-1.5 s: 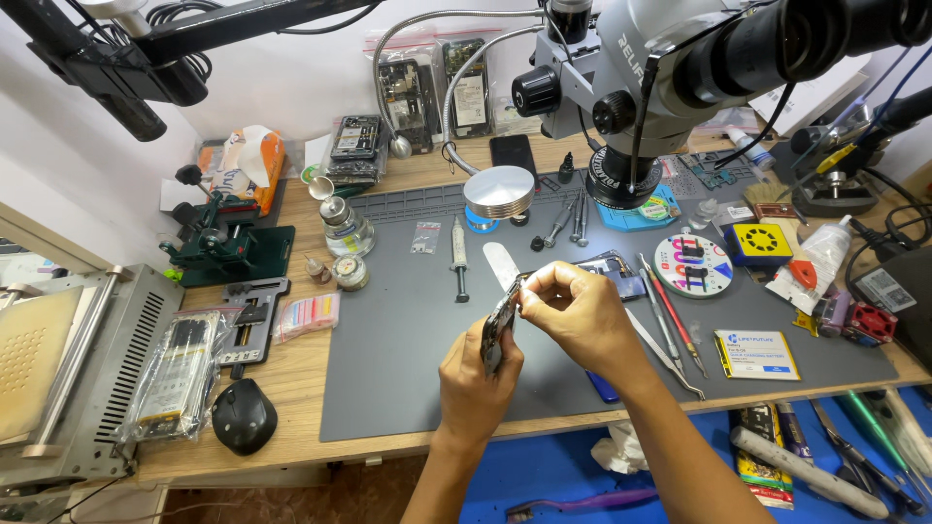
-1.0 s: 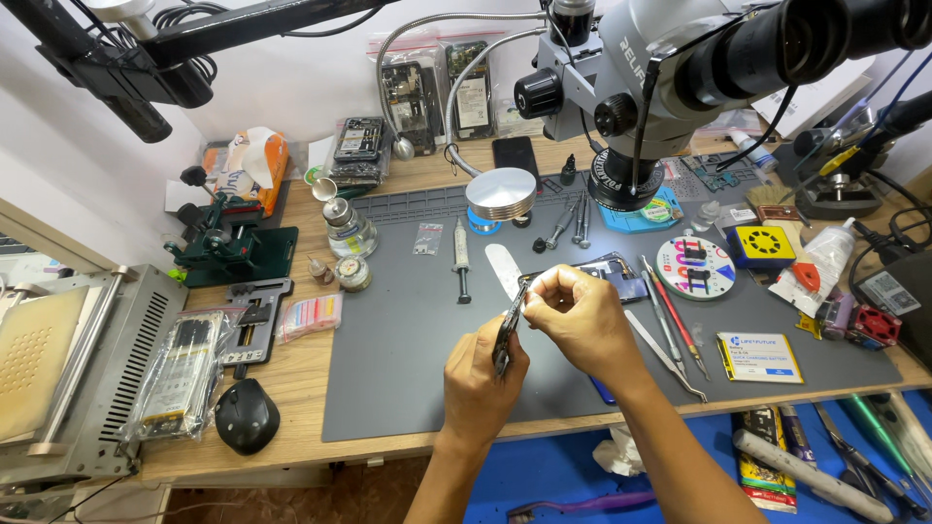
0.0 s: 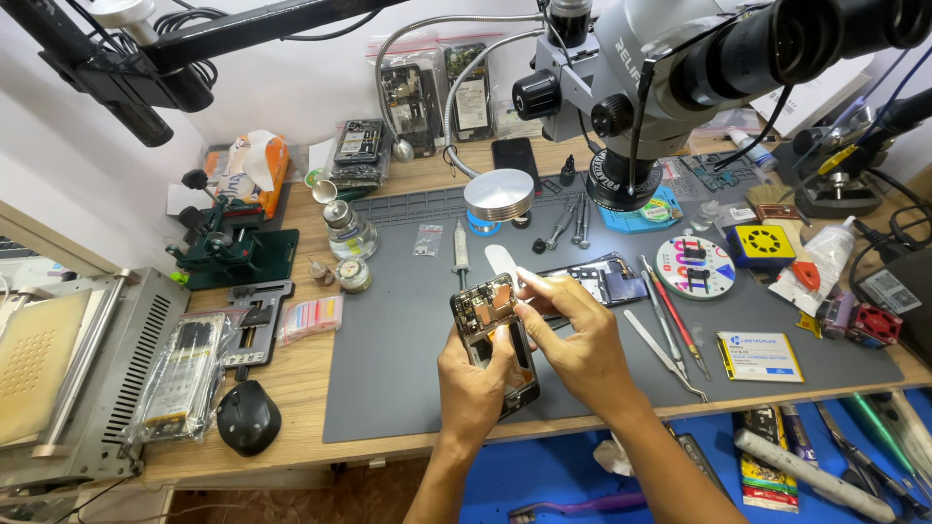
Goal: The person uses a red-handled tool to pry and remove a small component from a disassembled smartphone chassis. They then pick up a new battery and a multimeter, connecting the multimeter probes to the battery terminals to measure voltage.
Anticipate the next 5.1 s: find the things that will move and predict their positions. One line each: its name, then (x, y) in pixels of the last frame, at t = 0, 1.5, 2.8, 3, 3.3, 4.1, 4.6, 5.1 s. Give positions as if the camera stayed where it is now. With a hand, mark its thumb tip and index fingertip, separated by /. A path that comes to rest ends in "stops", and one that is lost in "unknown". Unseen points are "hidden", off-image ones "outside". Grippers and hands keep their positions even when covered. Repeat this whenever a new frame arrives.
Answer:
smartphone chassis with orange flex cables: (498, 349) (505, 365) (490, 369) (495, 359) (492, 359) (483, 364) stops
phone motherboard with copper shield: (484, 307) (514, 297) (494, 329) (496, 320) (489, 323) (471, 324) (469, 327) (473, 334)
left hand: (505, 328)/(505, 307) (510, 330)/(516, 326) (497, 344)/(490, 318) (497, 335)/(488, 308) (489, 341)/(456, 307) (484, 330)/(432, 277) (488, 327)/(440, 279) (486, 328)/(474, 289)
right hand: (520, 312)/(515, 271) (546, 297)/(544, 293) (539, 327)/(530, 329) (538, 323)/(533, 319) (525, 310)/(521, 312) (500, 307)/(494, 310) (502, 334)/(499, 298) (496, 332)/(495, 297)

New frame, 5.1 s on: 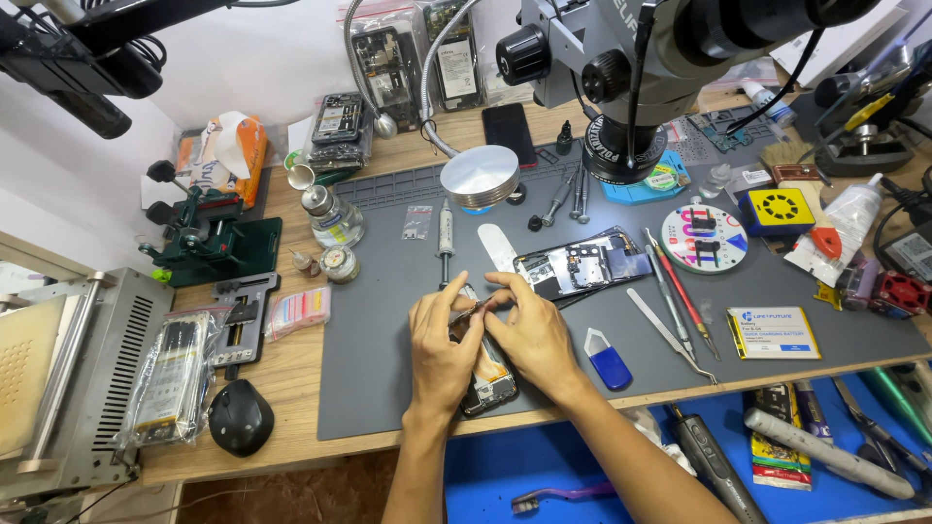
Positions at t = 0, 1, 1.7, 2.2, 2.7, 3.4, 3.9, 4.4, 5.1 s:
left hand: (479, 314)/(463, 274) (474, 314)/(456, 275) (471, 312)/(454, 276) (470, 312)/(451, 275) (470, 315)/(449, 273) (472, 322)/(450, 272) (462, 318)/(432, 271) (469, 322)/(441, 271) (470, 322)/(441, 272)
right hand: (489, 318)/(488, 281) (490, 316)/(483, 287) (479, 310)/(484, 314) stops

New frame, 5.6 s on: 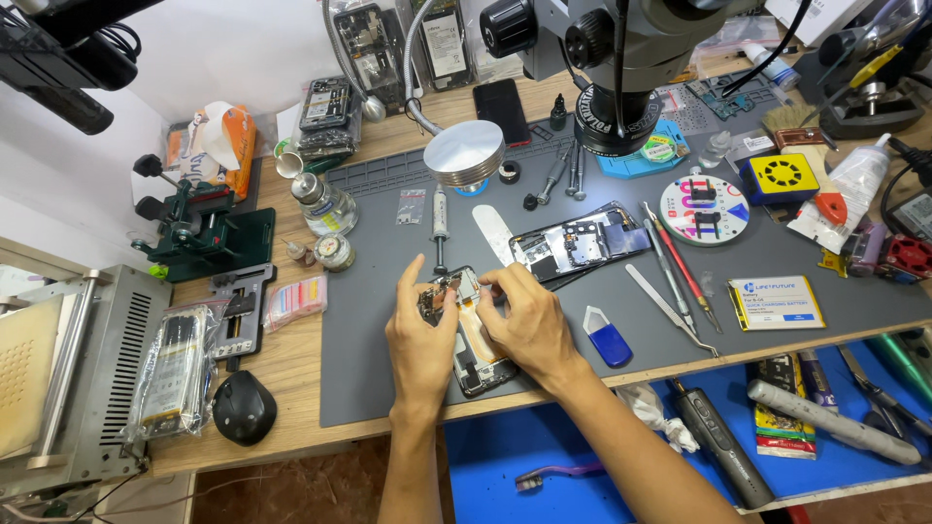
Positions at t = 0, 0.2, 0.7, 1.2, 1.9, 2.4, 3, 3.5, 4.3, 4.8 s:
smartphone chassis with orange flex cables: (476, 335) (471, 333) (473, 322) (478, 313) (562, 256) (571, 256) stops
phone motherboard with copper shield: (435, 300) (413, 294) (390, 291) (397, 290) (424, 288) (458, 301) (493, 280) (486, 297) (465, 315) (472, 319)
left hand: (449, 297)/(421, 258) (428, 293)/(395, 262) (405, 285)/(370, 260) (412, 287)/(380, 258) (443, 291)/(410, 256) (476, 302)/(448, 262) (491, 305)/(454, 265) (500, 333)/(485, 268) (448, 348)/(484, 280) (461, 353)/(493, 279)
right hand: (482, 291)/(481, 285) (477, 335)/(477, 319) (485, 378)/(500, 317) (493, 362)/(505, 290) (551, 284)/(590, 241) (490, 321)/(491, 303) (517, 295)/(518, 291) (496, 325)/(510, 331) (508, 357)/(522, 329) (471, 371)/(510, 291)

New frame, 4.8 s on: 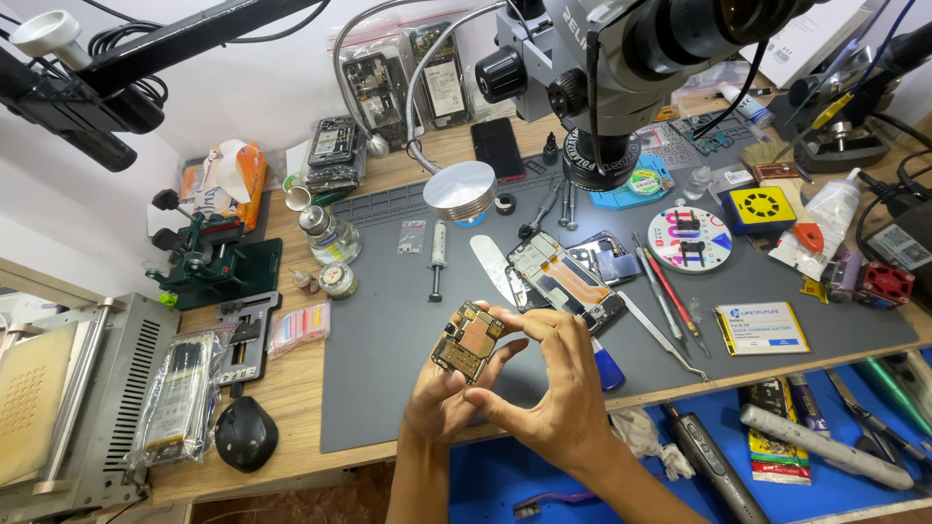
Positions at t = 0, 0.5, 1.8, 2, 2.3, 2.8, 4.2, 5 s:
phone motherboard with copper shield: (469, 342) (474, 345) (444, 326) (447, 328) (452, 330) (460, 329) (479, 335) (476, 335)
red-handled precision knife: (671, 294) (671, 294) (666, 286) (668, 288) (668, 294) (740, 273) (583, 406) (578, 405)
left hand: (457, 375)/(488, 304) (465, 378)/(499, 312) (439, 355)/(461, 300) (441, 356)/(466, 301) (446, 358)/(474, 299) (451, 356)/(482, 295) (468, 364)/(506, 306) (463, 362)/(505, 306)
right hand: (468, 392)/(504, 315) (475, 388)/(506, 323) (687, 316)/(682, 308) (682, 308)/(685, 305) (683, 317)/(685, 307) (719, 328)/(722, 312) (526, 382)/(520, 361) (526, 384)/(518, 363)

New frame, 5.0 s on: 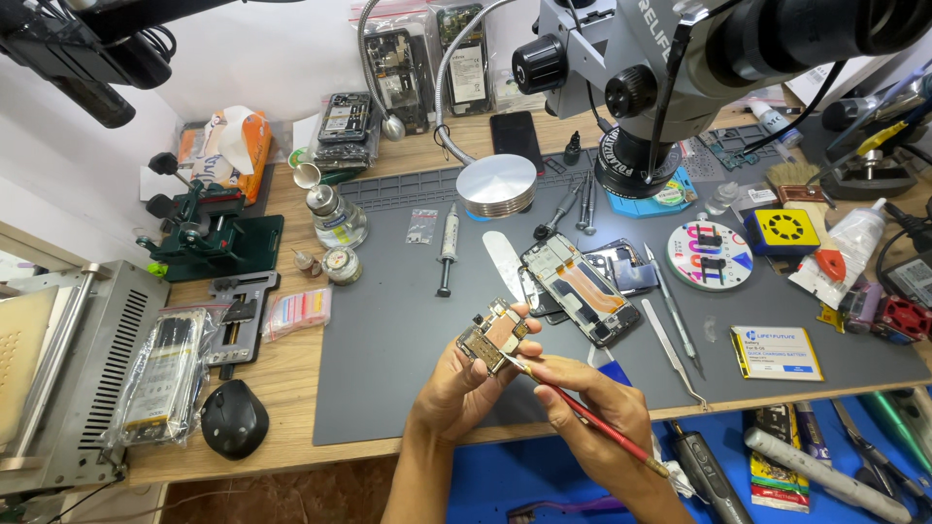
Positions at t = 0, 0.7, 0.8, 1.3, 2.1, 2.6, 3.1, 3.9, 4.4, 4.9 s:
red-handled precision knife: (594, 419) (593, 418) (593, 418) (589, 416) (592, 410) (597, 409) (602, 405) stops
right hand: (543, 393)/(536, 371) (540, 393)/(533, 371) (540, 392)/(533, 370) (540, 390)/(532, 369) (544, 386)/(537, 367) (545, 384)/(539, 367) (550, 381)/(544, 366) stops

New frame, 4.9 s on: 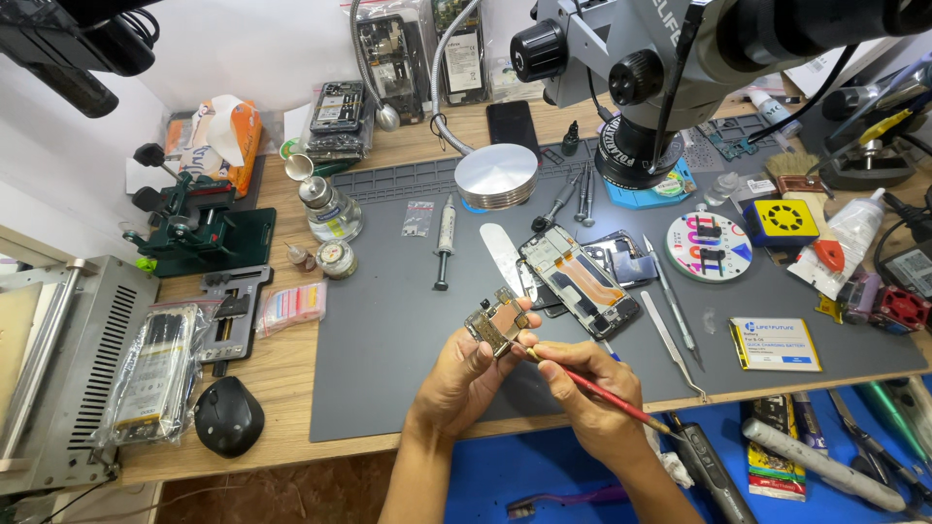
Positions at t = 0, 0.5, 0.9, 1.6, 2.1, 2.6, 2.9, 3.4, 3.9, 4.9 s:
red-handled precision knife: (599, 392) (609, 390) (600, 402) (591, 396) (584, 388) (588, 408) (584, 409) (692, 403) (608, 413) (584, 439)
left hand: (485, 349)/(526, 302) (485, 349)/(524, 301) (502, 355)/(524, 300) (517, 364)/(528, 304) (513, 362)/(525, 308) (511, 360)/(533, 316) (509, 355)/(533, 307) (456, 343)/(517, 302) (467, 355)/(519, 304) (476, 361)/(523, 307)
right hand: (546, 369)/(542, 354) (566, 362)/(555, 351) (532, 351)/(523, 326) (524, 349)/(521, 339) (525, 347)/(518, 343) (535, 350)/(533, 360) (537, 351)/(536, 363) (655, 350)/(588, 365) (545, 378)/(533, 359) (529, 390)/(516, 364)

